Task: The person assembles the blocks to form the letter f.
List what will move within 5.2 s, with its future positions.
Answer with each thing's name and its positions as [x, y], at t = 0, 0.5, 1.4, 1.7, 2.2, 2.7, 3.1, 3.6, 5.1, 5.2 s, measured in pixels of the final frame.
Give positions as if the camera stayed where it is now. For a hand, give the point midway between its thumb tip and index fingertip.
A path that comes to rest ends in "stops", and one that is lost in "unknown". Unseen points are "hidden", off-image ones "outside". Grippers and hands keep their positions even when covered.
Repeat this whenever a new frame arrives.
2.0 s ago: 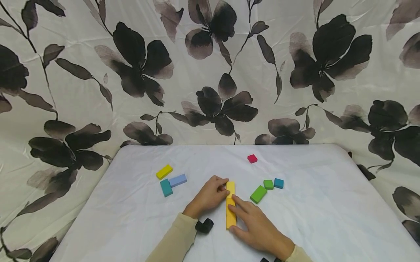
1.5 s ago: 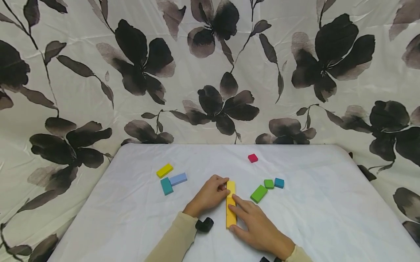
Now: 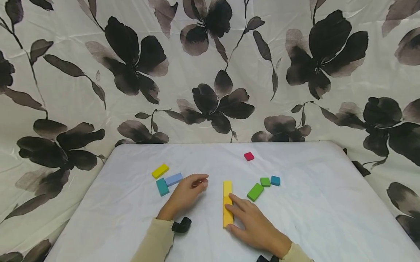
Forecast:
teal rectangular block: [162, 187] [162, 187] [162, 187] [162, 187] [162, 187] [162, 187] [163, 187] [163, 188] [165, 184] [169, 183]
left hand: [202, 179] [182, 176] [161, 171] [158, 172] [154, 175] [156, 180] [157, 182] [158, 183] [163, 176] [166, 176]

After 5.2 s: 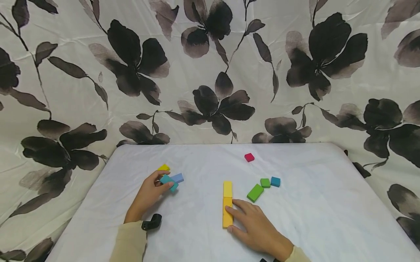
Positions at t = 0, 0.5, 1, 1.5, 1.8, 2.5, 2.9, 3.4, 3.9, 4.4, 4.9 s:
teal rectangular block: [169, 183] [175, 183] [177, 183] [182, 184] [183, 183] [190, 184] [197, 186] [202, 185] [206, 186] [210, 185] [213, 185]
left hand: [166, 176] [172, 176] [175, 177] [180, 180] [181, 180] [187, 182] [194, 184] [201, 182] [205, 183] [208, 183] [211, 183]

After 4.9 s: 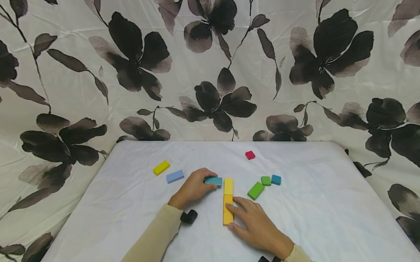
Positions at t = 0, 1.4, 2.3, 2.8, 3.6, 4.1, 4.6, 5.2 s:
left hand: [211, 180] [213, 181] [214, 181] [214, 181] [214, 183] [216, 190] [219, 200] [223, 205]

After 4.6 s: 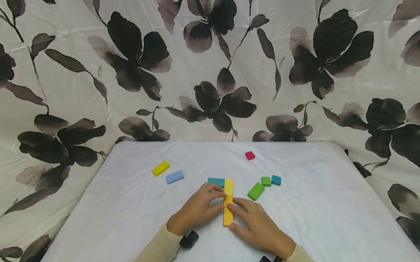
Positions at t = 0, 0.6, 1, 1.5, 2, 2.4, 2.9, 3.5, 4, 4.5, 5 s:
left hand: [219, 200] [223, 206] stops
right hand: [222, 213] [236, 201] [249, 192] [253, 189] [251, 185] [250, 183] [246, 188] [246, 191] stops

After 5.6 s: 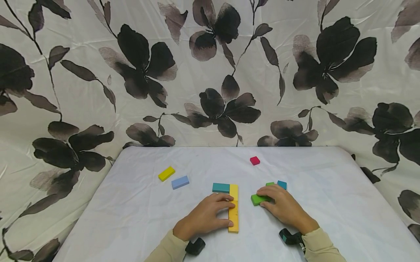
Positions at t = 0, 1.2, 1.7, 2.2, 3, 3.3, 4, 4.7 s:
long green rectangular block: [261, 198] [261, 195] [258, 195] [256, 195] [248, 191] stops
right hand: [252, 197] [251, 195] [248, 195] [245, 193] [239, 189] stops

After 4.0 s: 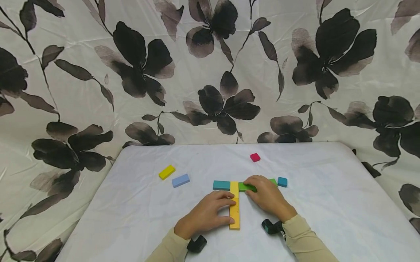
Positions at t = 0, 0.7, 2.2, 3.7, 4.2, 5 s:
right hand: [238, 187] [238, 186] [231, 196] [224, 206] unknown

